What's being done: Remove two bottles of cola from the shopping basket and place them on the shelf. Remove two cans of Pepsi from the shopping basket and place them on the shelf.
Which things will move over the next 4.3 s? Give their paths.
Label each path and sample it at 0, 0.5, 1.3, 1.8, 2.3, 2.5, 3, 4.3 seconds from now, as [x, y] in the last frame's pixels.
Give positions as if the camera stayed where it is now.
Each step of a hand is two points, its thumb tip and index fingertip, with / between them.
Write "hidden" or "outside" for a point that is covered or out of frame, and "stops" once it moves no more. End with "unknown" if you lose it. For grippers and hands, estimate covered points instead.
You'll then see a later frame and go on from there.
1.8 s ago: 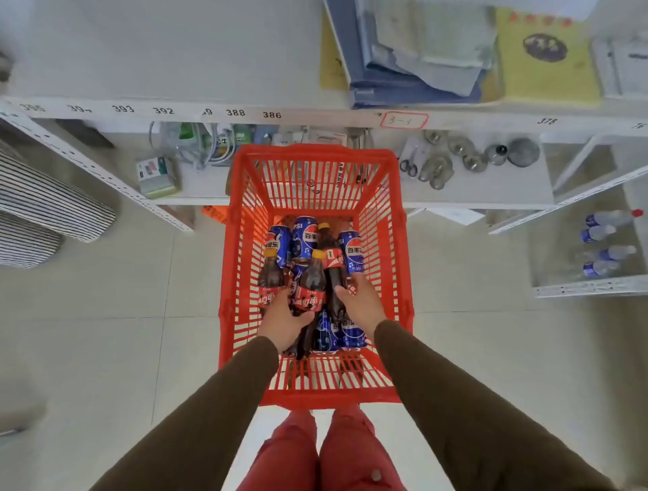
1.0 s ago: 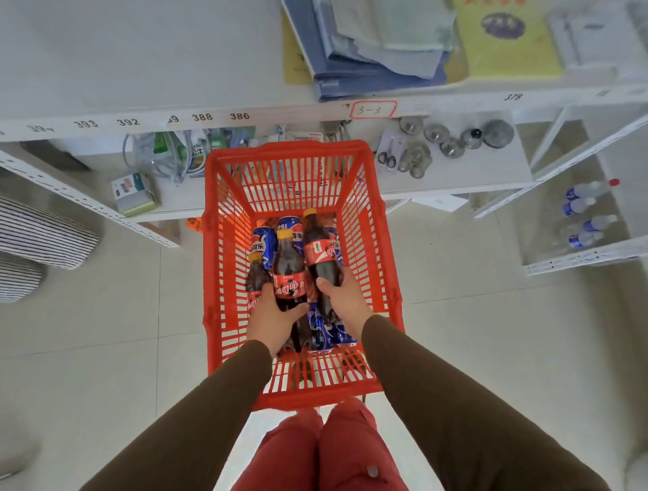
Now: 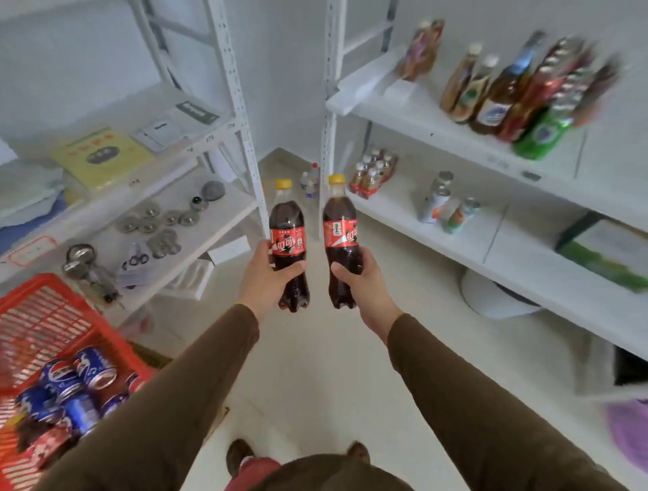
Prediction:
cola bottle with yellow cap: [289, 245] [446, 221] [615, 153] [617, 122] [612, 115] stops
cola bottle with yellow cap: [341, 241] [500, 239] outside outside [645, 135] [643, 134] [631, 133] [631, 133]
left hand: [306, 262]/[285, 243] [493, 228]/[474, 208] outside outside outside outside outside [459, 299]/[432, 263]
right hand: [334, 264]/[346, 247] [524, 240]/[543, 233] outside outside outside outside outside [490, 292]/[477, 245]

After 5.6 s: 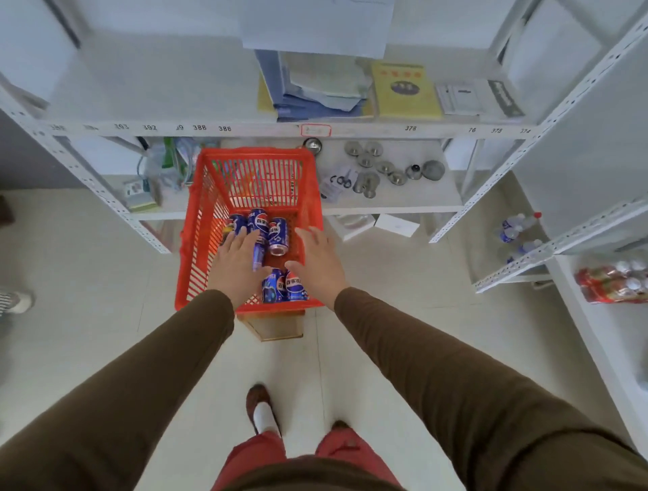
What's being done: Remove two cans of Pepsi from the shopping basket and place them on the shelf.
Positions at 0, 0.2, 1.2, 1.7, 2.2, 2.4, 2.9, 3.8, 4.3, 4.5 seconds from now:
blue Pepsi can: [258, 223] [258, 223] [258, 223] [256, 222] [252, 199] [252, 177] [389, 175] outside outside outside
blue Pepsi can: [278, 236] [278, 236] [272, 228] [275, 234] [278, 217] [281, 195] [432, 221] outside outside outside
left hand: [270, 262]/[253, 227] [249, 260]/[229, 231] [258, 218]/[244, 204] [268, 215]/[245, 217] [265, 197]/[255, 194] [266, 178]/[258, 171] [405, 186]/[407, 164] outside outside outside
right hand: [288, 262]/[299, 228] [267, 257]/[280, 230] [266, 230]/[288, 228] [260, 232]/[285, 240] [267, 218]/[278, 223] [270, 200]/[279, 202] [412, 226]/[428, 227] outside outside outside

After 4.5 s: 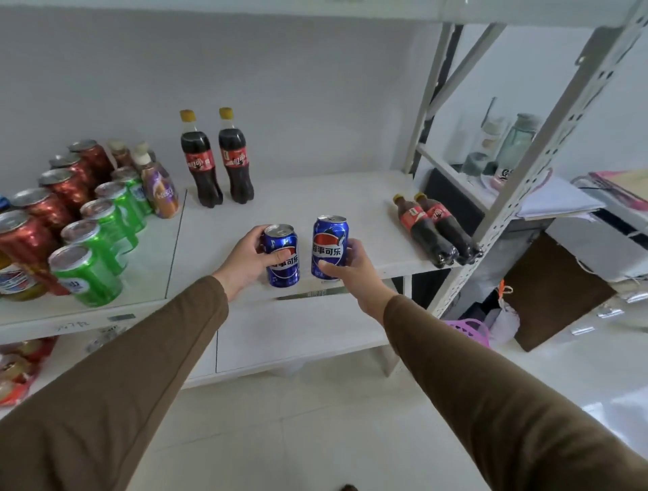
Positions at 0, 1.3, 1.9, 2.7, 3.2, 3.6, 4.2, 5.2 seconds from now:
blue Pepsi can: [280, 255] [282, 167] [283, 163] [303, 176] hidden hidden hidden hidden
blue Pepsi can: [329, 247] [312, 172] [313, 171] [313, 171] hidden hidden hidden hidden
left hand: [291, 252]/[282, 231] [282, 182]/[276, 162] [287, 183]/[266, 159] [231, 315]/[192, 288] outside unknown
right hand: [321, 264]/[335, 244] [309, 187]/[313, 170] [314, 184]/[332, 158] [251, 291]/[243, 250] outside outside unknown

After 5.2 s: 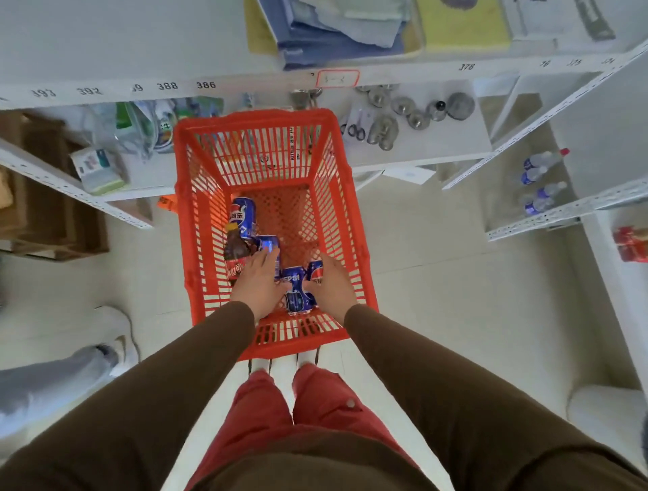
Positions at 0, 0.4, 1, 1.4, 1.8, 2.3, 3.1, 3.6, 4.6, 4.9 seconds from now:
blue Pepsi can: [296, 290] [296, 290] [296, 290] [296, 290] [296, 290] [296, 290] [306, 287] [304, 231] outside outside
blue Pepsi can: [316, 273] [319, 278] [317, 270] [300, 239] [287, 226] [296, 219] [322, 221] [349, 188] outside outside
left hand: [288, 281]/[274, 246] [289, 284]/[277, 254] [286, 281]/[275, 250] [284, 272]/[272, 243] [276, 260]/[265, 232] [287, 273]/[281, 248] [317, 294]/[305, 259] [320, 241]/[310, 211] outside outside
right hand: [303, 283]/[319, 254] [304, 286]/[320, 276] [311, 277]/[331, 264] [302, 248]/[311, 231] [278, 245]/[295, 232] [283, 236]/[295, 227] [311, 235]/[322, 225] [329, 210]/[347, 194] outside outside

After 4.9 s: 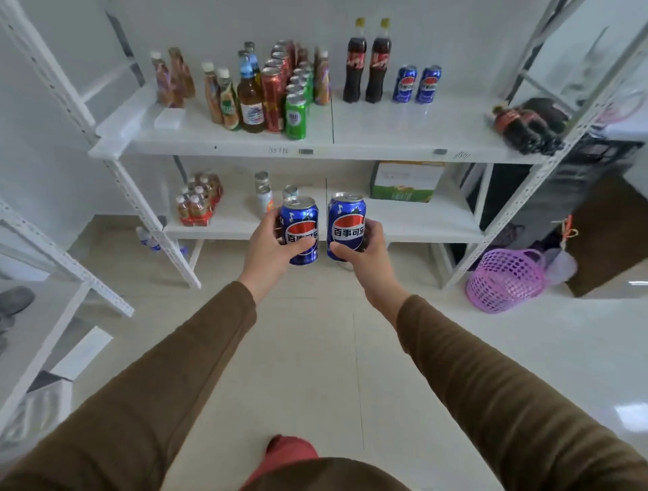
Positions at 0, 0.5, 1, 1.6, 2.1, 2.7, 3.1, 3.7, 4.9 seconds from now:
blue Pepsi can: [300, 231] [373, 149] [417, 107] [423, 88] [417, 86] [418, 85] [418, 85] hidden hidden
blue Pepsi can: [346, 227] [412, 152] [448, 112] [444, 93] [436, 91] [441, 86] [441, 86] hidden hidden
left hand: [314, 240]/[291, 211] [382, 160]/[370, 139] [423, 116]/[412, 98] [427, 96]/[415, 81] [421, 95]/[409, 81] [417, 103]/[397, 83] [394, 115]/[377, 93] [281, 262]/[242, 239] outside
right hand: [332, 247]/[356, 222] [400, 167]/[415, 153] [438, 124]/[451, 114] [436, 105]/[447, 94] [427, 101]/[439, 90] [432, 101]/[454, 89] [400, 113]/[409, 91] [292, 251]/[276, 219] outside

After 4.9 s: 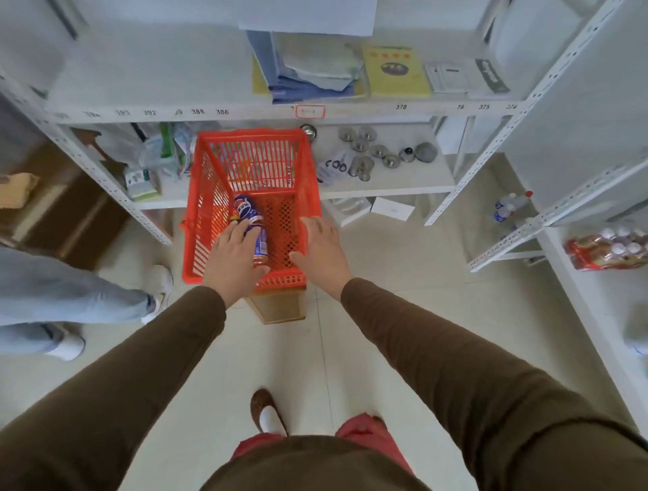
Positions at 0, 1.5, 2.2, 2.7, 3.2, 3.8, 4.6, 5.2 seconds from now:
blue Pepsi can: [245, 208] [245, 208] [244, 206] [256, 205] [256, 170] [398, 191] outside outside
blue Pepsi can: [258, 242] [255, 238] [272, 213] [280, 213] [276, 184] [421, 229] outside outside
left hand: [269, 265]/[256, 226] [245, 240]/[230, 214] [245, 211]/[230, 209] [266, 205]/[255, 210] [264, 176]/[258, 170] [398, 210]/[401, 189] outside outside
right hand: [294, 253]/[304, 221] [245, 246]/[261, 240] [263, 214]/[280, 217] [273, 214]/[288, 219] [267, 188]/[279, 189] [410, 232]/[414, 229] outside outside

